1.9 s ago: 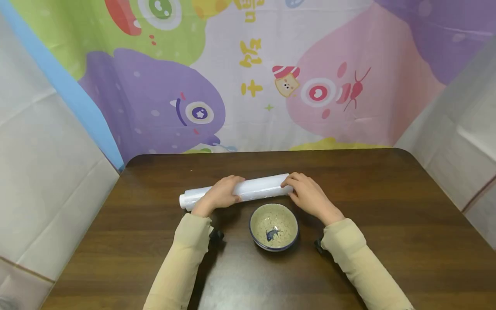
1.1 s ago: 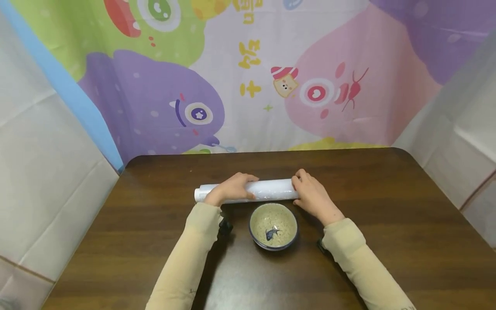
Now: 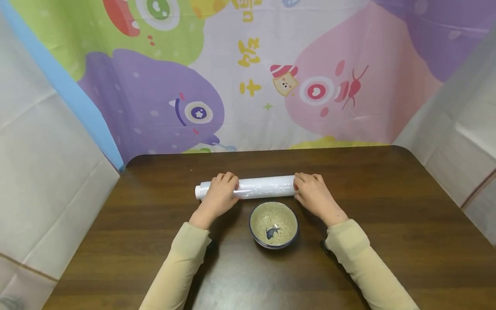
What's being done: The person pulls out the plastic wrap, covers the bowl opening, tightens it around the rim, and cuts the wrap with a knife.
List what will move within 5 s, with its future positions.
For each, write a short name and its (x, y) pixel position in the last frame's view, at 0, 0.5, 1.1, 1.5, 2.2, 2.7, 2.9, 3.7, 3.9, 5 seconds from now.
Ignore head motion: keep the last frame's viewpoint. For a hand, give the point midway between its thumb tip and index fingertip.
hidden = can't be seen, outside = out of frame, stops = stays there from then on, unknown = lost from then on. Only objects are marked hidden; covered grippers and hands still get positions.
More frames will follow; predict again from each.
white roll of plastic wrap: (255, 188) (254, 188) (254, 189) (254, 188) (254, 189) (257, 189) (259, 190) (265, 193) stops
left hand: (235, 191) (235, 191) (236, 193) (235, 192) (236, 191) (235, 180) (238, 180) (237, 180) (233, 188) (228, 176)
right hand: (292, 190) (291, 184) (292, 180) (291, 176) (293, 170) (297, 172) (300, 173) (306, 170) (305, 171) (300, 166)

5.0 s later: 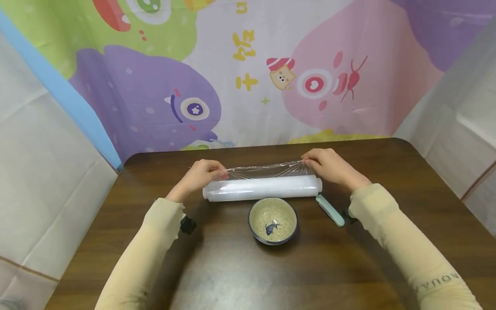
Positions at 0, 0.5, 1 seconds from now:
left hand: (226, 173) (226, 163) (226, 147)
right hand: (298, 161) (298, 154) (300, 137)

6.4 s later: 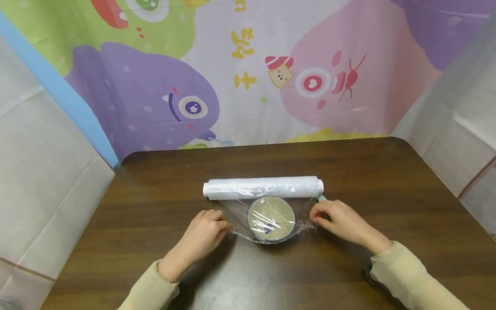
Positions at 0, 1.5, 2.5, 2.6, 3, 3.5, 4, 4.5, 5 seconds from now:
left hand: (229, 224) (242, 216) (250, 236) (253, 239) (251, 235) (253, 235) (238, 221) (248, 216) (252, 217)
right hand: (306, 216) (293, 216) (294, 230) (292, 230) (295, 229) (291, 232) (296, 217) (285, 176) (271, 180)

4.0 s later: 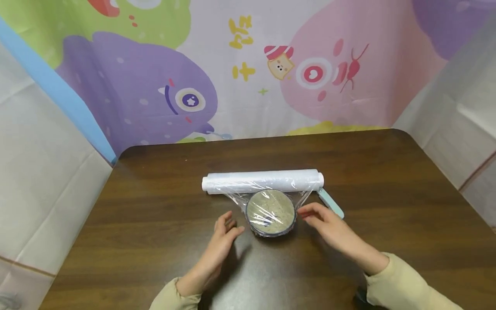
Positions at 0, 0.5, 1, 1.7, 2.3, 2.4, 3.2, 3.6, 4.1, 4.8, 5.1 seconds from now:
white roll of plastic wrap: (263, 182) (264, 182) (264, 182) (269, 179) (283, 190) (286, 192) (289, 199) (287, 199) (293, 201) (299, 204) (300, 205)
ceramic bowl with blue rim: (270, 213) (271, 213) (271, 214) (262, 213) (253, 206) (252, 204) stops
left hand: (238, 216) (248, 211) (252, 211) (249, 211) (235, 196) (233, 193) (236, 194) (241, 199) (239, 199) stops
right hand: (297, 211) (285, 170) (271, 174) (275, 176) (285, 196) (285, 199) (289, 203) (277, 187) (284, 186) (290, 190) (290, 189)

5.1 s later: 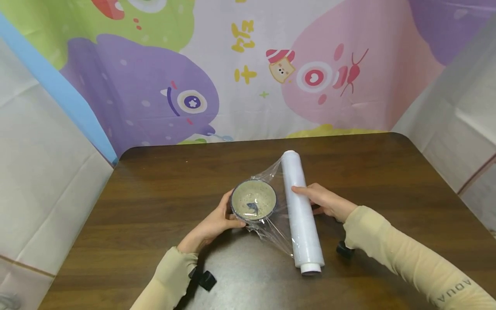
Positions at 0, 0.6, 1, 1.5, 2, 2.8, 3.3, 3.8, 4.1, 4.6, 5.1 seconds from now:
mint green folding knife: (332, 205) (332, 205) (333, 209) (329, 203) (317, 187) (286, 188) (279, 189) (292, 188) (296, 192) (296, 209) (300, 184)
left hand: (240, 204) (238, 206) (226, 202) (226, 187) (232, 175) (265, 185) (267, 186) (262, 183) (258, 180) (261, 184) (258, 156)
right hand: (290, 191) (308, 182) (318, 193) (317, 193) (305, 175) (277, 175) (270, 176) (275, 177) (277, 183) (278, 204) (277, 174)

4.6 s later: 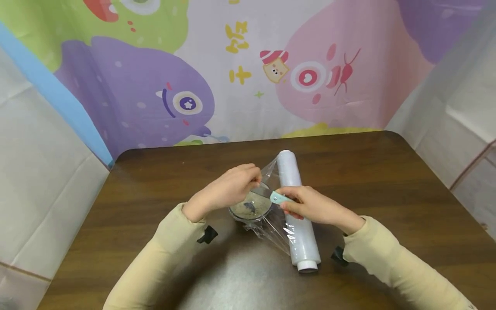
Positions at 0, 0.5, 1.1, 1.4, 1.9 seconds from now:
mint green folding knife: (281, 200) (282, 180) (285, 164) stops
left hand: (257, 183) (253, 156) (264, 161) (268, 166) (268, 163)
right hand: (274, 202) (272, 173) (281, 157) (282, 161) (283, 164)

